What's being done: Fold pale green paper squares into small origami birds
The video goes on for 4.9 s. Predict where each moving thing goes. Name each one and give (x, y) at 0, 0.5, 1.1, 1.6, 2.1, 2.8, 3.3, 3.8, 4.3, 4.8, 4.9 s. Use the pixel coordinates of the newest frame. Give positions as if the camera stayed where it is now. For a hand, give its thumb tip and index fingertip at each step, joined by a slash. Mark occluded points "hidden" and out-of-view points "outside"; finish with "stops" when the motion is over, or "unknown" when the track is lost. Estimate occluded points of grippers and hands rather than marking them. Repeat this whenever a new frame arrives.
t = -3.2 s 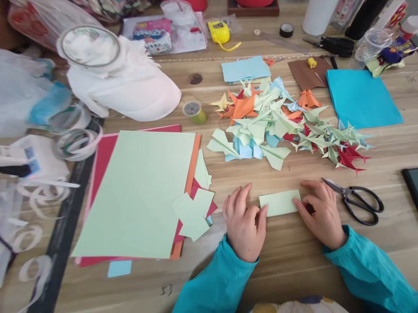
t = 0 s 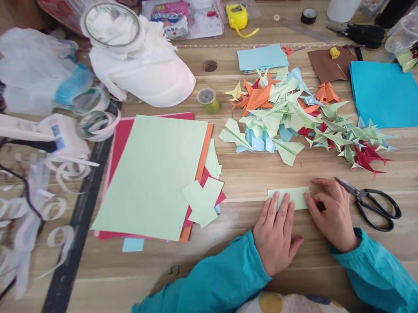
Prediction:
small folded pale green paper: (289, 197) (290, 197) (289, 196) (289, 196) (291, 195) (293, 196) (292, 201) (294, 201) (293, 198) (298, 205) (299, 207)
right hand: (307, 197)/(314, 207) (306, 198)/(315, 207) (308, 197)/(316, 209) (308, 196)/(317, 209) (301, 220)/(294, 214) (298, 219)/(294, 210) (314, 216)/(308, 212) (308, 217)/(302, 206) (297, 210)/(291, 206) (322, 202)/(312, 199) (327, 201)/(317, 197)

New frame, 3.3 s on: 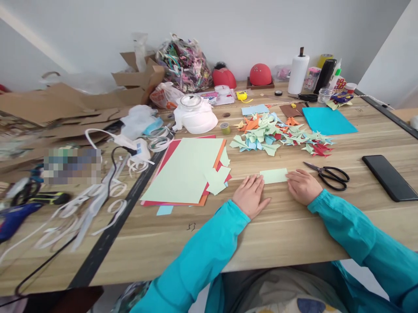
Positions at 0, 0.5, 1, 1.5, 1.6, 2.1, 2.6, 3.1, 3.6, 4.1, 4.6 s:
small folded pale green paper: (274, 176) (275, 175) (273, 171) (275, 172) (275, 171) (274, 175) (274, 171) (273, 174) (270, 166) (262, 163) (276, 175)
left hand: (269, 199)/(265, 181) (266, 181)/(266, 183) (272, 177)/(270, 181) (262, 173)/(262, 177) (258, 171)/(260, 173) (271, 179)/(274, 178) (262, 174)/(267, 174) (256, 173)/(260, 172) (273, 173)/(276, 184) (260, 166)/(262, 171) (271, 173)/(274, 174)
right hand: (289, 182)/(287, 185) (285, 184)/(281, 178) (276, 177)/(274, 180) (290, 169)/(284, 169) (292, 167)/(286, 166) (279, 178)/(274, 178) (287, 172)/(283, 168) (290, 170)/(284, 170) (282, 181)/(276, 182) (287, 173)/(285, 171) (279, 178)/(280, 178)

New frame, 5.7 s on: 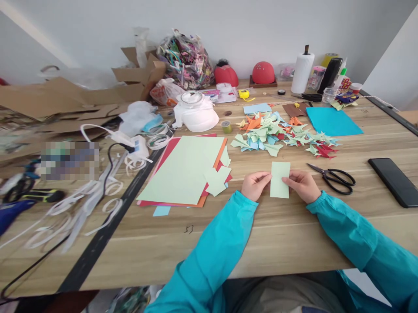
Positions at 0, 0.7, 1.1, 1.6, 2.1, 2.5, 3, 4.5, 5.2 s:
small folded pale green paper: (280, 179) (280, 176) (279, 179) (280, 185) (280, 186) (279, 186) (278, 186) (278, 188) (278, 190)
left hand: (274, 176)/(274, 173) (277, 180)/(276, 185) (278, 180)/(272, 175) (279, 181)/(275, 178) (280, 181)/(277, 180) (279, 181)/(277, 180) (278, 180)/(278, 181) (278, 183)/(279, 187) (282, 184)/(279, 185)
right hand: (283, 180)/(282, 180) (292, 169)/(283, 173) (282, 182)/(283, 180) (283, 181)/(282, 180) (283, 180)/(281, 180) (283, 181)/(282, 180) (283, 181)/(281, 181) (282, 185)/(282, 184) (282, 186)/(283, 186)

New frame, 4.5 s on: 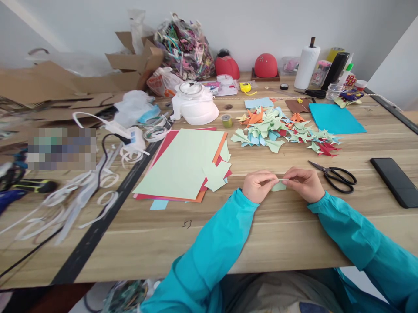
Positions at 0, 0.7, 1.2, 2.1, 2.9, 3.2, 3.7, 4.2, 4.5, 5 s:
small folded pale green paper: (279, 185) (279, 187) (280, 186) (280, 184) (282, 180) (282, 180) (278, 178) (279, 178) (278, 181) (284, 201)
left hand: (280, 180)/(280, 184) (283, 182)/(280, 182) (283, 180)/(278, 181) (285, 180)/(274, 189) (278, 173)/(278, 177) (279, 174)/(278, 179) (276, 171)/(273, 179) (276, 173)/(274, 179) (276, 174)/(274, 181) (284, 190)/(280, 196)
right hand: (283, 183)/(283, 182) (284, 183)/(285, 183) (285, 182)/(287, 181) (285, 178)/(289, 177) (286, 175)/(291, 175) (286, 175)/(291, 176) (290, 171)/(288, 174) (288, 175)/(291, 175) (288, 175)/(289, 179) (280, 185)/(283, 197)

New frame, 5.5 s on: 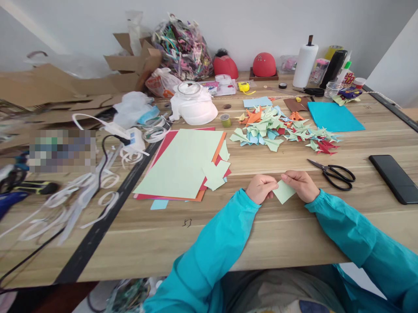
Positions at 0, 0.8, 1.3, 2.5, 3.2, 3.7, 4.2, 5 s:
small folded pale green paper: (283, 192) (297, 172) (276, 184) (274, 185) (274, 180) (283, 196) (282, 196) (290, 178)
left hand: (278, 185)/(277, 193) (264, 177)/(266, 185) (277, 174)/(275, 177) (277, 172)/(274, 176) (274, 170)/(271, 175) (283, 182)/(278, 192) (281, 183)/(278, 192) (277, 178)/(276, 183)
right hand: (281, 176)/(285, 187) (298, 159)/(303, 171) (282, 174)/(285, 183) (283, 183)/(285, 193) (283, 172)/(284, 180) (279, 180)/(285, 187) (279, 179)/(285, 187) (294, 161)/(298, 171)

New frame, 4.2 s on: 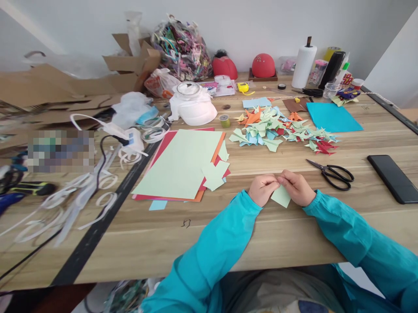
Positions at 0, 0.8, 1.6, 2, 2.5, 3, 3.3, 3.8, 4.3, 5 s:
small folded pale green paper: (281, 196) (289, 178) (273, 185) (272, 186) (270, 182) (282, 192) (285, 185) (285, 183) (282, 188) (283, 198)
left hand: (280, 183)/(277, 192) (277, 178)/(276, 183) (279, 175)/(276, 180) (274, 172)/(274, 178) (271, 169)/(271, 175) (283, 182)/(280, 189) (281, 181)/(280, 188) (281, 178)/(279, 180) (280, 177)/(279, 181) (278, 182)/(278, 188)
right hand: (279, 179)/(284, 187) (293, 161)/(297, 171) (278, 182)/(280, 190) (280, 184)/(281, 192) (277, 181)/(277, 190) (279, 178)/(284, 186) (285, 171)/(286, 180) (284, 170)/(285, 176) (282, 177)/(282, 181) (280, 185)/(285, 190)

